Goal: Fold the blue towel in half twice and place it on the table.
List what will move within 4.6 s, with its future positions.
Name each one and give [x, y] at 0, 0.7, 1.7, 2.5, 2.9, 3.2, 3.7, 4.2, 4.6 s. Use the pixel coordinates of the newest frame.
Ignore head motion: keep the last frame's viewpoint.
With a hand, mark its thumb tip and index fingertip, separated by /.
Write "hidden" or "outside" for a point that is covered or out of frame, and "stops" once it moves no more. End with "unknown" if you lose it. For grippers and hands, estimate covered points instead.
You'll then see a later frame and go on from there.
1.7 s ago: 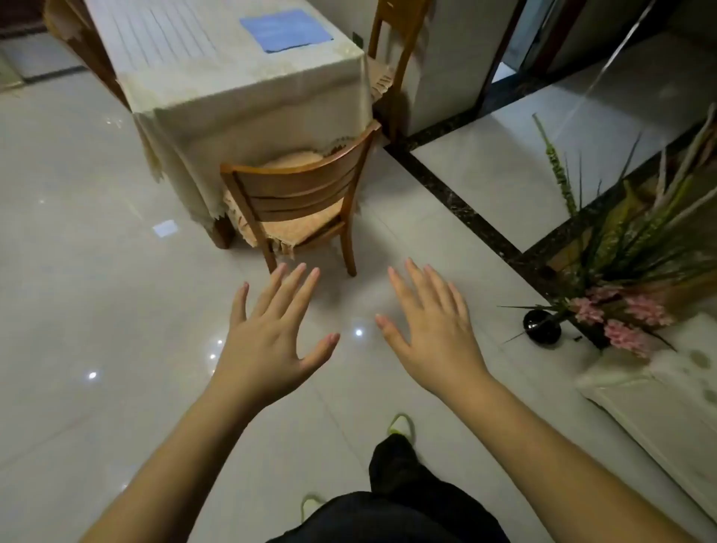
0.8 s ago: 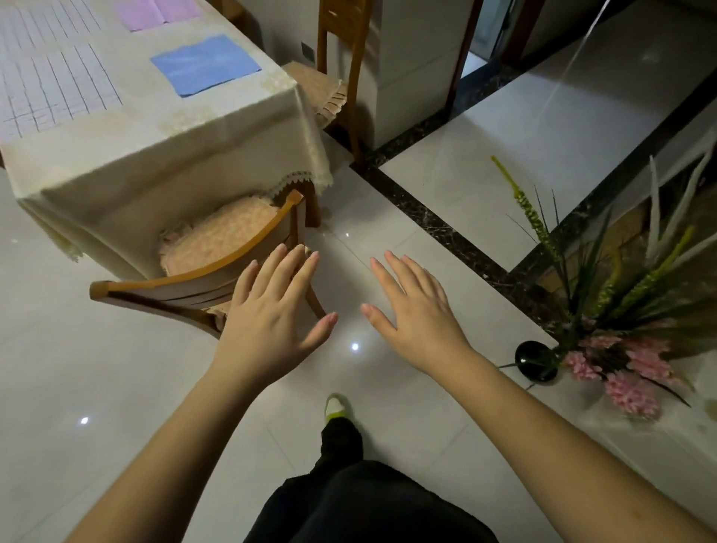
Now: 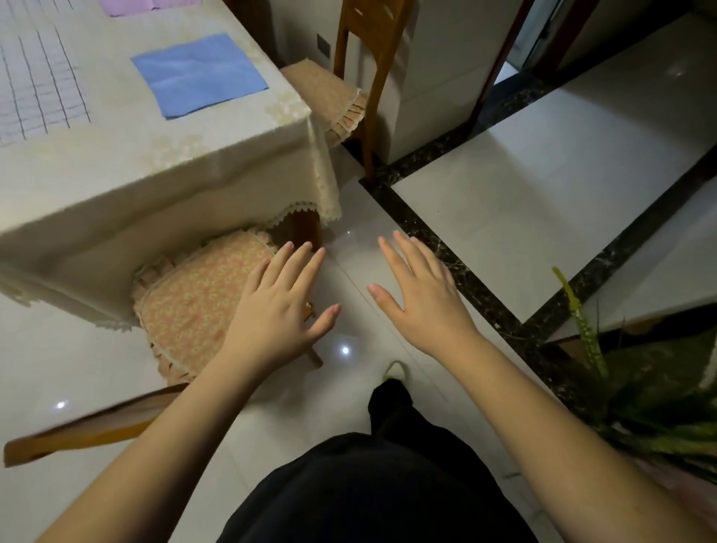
blue towel: [199, 75] [199, 75] [199, 75] [199, 75] [201, 72] [200, 74] [191, 51] outside [208, 74]
left hand: [337, 302]/[318, 250] [364, 136]/[338, 103] [245, 50]/[219, 41] [193, 67]/[187, 69] [174, 92]/[172, 85] [169, 82]/[167, 82] [148, 62]/[149, 56] [116, 3]/outside [180, 109]/[183, 103]
right hand: [373, 283]/[383, 235] [385, 116]/[380, 84] [242, 15]/outside [238, 45]/[233, 42] [226, 62]/[224, 62] [223, 65]/[226, 65] [221, 43]/[225, 44] outside [265, 91]/[251, 86]

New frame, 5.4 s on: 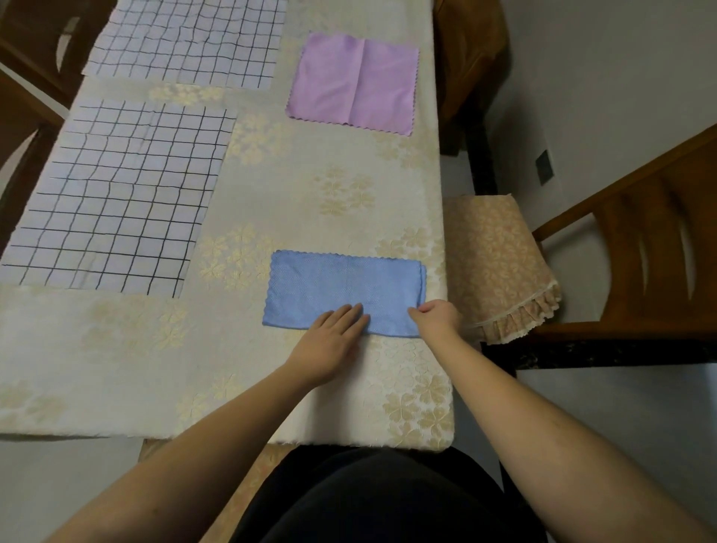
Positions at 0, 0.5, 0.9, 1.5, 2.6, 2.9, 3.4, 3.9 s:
blue towel: [346, 292] [353, 295] [351, 296] [352, 298] [364, 288] [360, 266] [347, 242] [340, 330]
left hand: [355, 341]/[364, 314] [350, 354]/[363, 325] [349, 335]/[348, 327] [348, 332]/[353, 337] [325, 294]/[315, 283] [316, 267]/[313, 254] [295, 236]/[295, 229] [298, 372]/[297, 368]
right hand: [411, 308]/[416, 313] [423, 323]/[431, 322] [392, 284]/[391, 274] [364, 266]/[363, 257] [389, 255]/[383, 247] [399, 246]/[394, 234] [394, 229]/[390, 224] [375, 370]/[373, 362]

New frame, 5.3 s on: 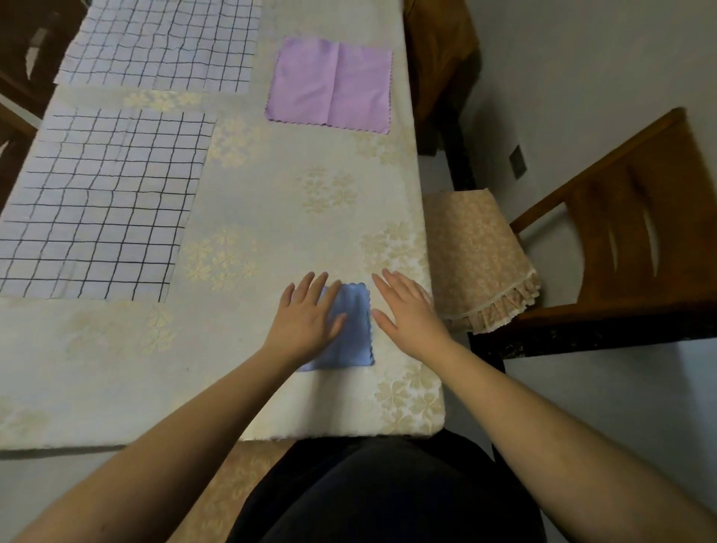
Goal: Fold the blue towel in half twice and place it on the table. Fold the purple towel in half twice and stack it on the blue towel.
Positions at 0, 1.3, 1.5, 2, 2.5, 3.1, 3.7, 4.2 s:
purple towel: [332, 85] [332, 85] [332, 85] [332, 85] [332, 85] [336, 82] [339, 92] [347, 150]
left hand: [341, 314]/[332, 286] [470, 248]/[444, 204] [445, 216]/[424, 170] [407, 171]/[386, 134] [368, 131]/[350, 119] [329, 117]/[318, 120] [328, 128]/[328, 133] [335, 193]/[331, 194]
right hand: [374, 307]/[375, 275] [505, 228]/[500, 188] [477, 200]/[473, 159] [430, 158]/[424, 124] [397, 133]/[385, 109] [370, 124]/[359, 101] [378, 126]/[366, 107] [378, 161]/[360, 139]

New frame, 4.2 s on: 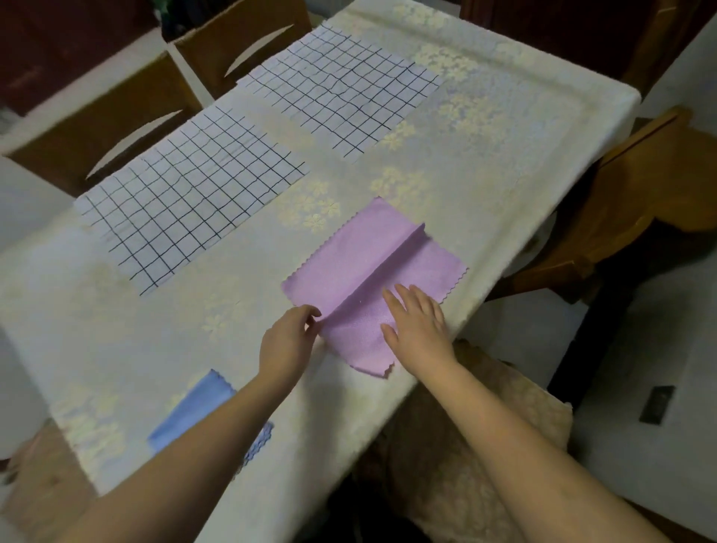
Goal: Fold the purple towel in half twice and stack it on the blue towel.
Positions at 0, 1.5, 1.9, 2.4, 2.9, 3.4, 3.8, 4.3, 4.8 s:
purple towel: [373, 282] [286, 267] [291, 337] [296, 359] [304, 356] [292, 359] [274, 356] [286, 334] [310, 366]
left hand: [316, 320]/[317, 316] [182, 267]/[190, 263] [206, 336]/[214, 323] [263, 375]/[263, 390] [270, 376]/[272, 378] [251, 377]/[238, 365] [223, 363]/[225, 350] [227, 317]/[233, 311] [246, 388]/[264, 383]
right hand: [385, 320]/[387, 283] [368, 233]/[367, 231] [327, 405]/[327, 402] [325, 343]/[326, 323] [319, 329]/[332, 323] [311, 336]/[324, 334] [296, 330]/[295, 314] [312, 312]/[315, 307] [321, 423]/[335, 408]

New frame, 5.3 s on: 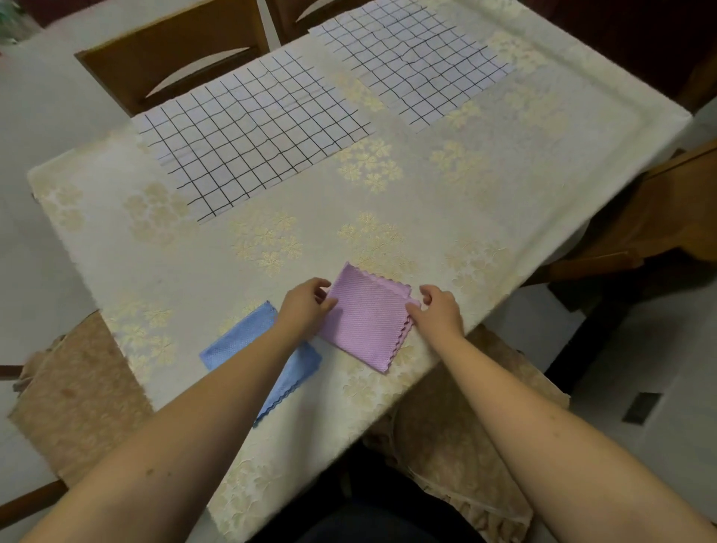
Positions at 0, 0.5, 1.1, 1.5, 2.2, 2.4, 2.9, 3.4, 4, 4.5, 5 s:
purple towel: [366, 317] [368, 321] [366, 320] [374, 321] [370, 318] [369, 316] [380, 254] [371, 310] [371, 310] [366, 316] [260, 354]
left hand: [336, 296]/[328, 284] [353, 296]/[353, 301] [348, 299]/[351, 299] [355, 295]/[352, 290] [351, 296]/[336, 291] [352, 294]/[343, 288] [339, 266]/[342, 258] [349, 292]/[348, 274] [341, 304]/[320, 298] [332, 308]/[324, 304] [216, 324]/[212, 328]
right hand: [408, 301]/[419, 288] [394, 313]/[404, 279] [395, 317]/[396, 312] [407, 325]/[413, 317] [403, 307]/[417, 296] [403, 308]/[414, 306] [415, 287]/[414, 279] [389, 307]/[396, 281] [396, 287]/[405, 269] [394, 297]/[400, 290] [309, 351]/[314, 346]

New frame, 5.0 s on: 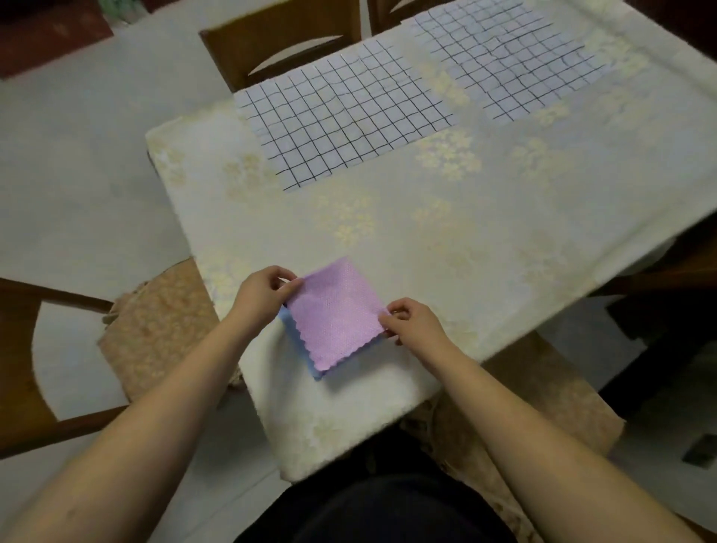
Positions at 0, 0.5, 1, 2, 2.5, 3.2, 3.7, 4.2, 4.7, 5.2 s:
blue towel: [306, 353] [306, 353] [308, 357] [296, 419] [116, 514] outside outside outside outside outside
purple towel: [336, 313] [331, 322] [326, 323] [327, 400] [192, 472] outside outside outside outside outside
left hand: [302, 279]/[297, 283] [294, 309]/[285, 299] [288, 310]/[282, 301] [302, 390]/[314, 365] [106, 456]/[100, 436] outside outside outside outside outside
right hand: [381, 318]/[385, 315] [370, 322]/[383, 310] [365, 326]/[368, 323] [334, 376]/[321, 365] [227, 455]/[240, 433] outside outside outside outside outside

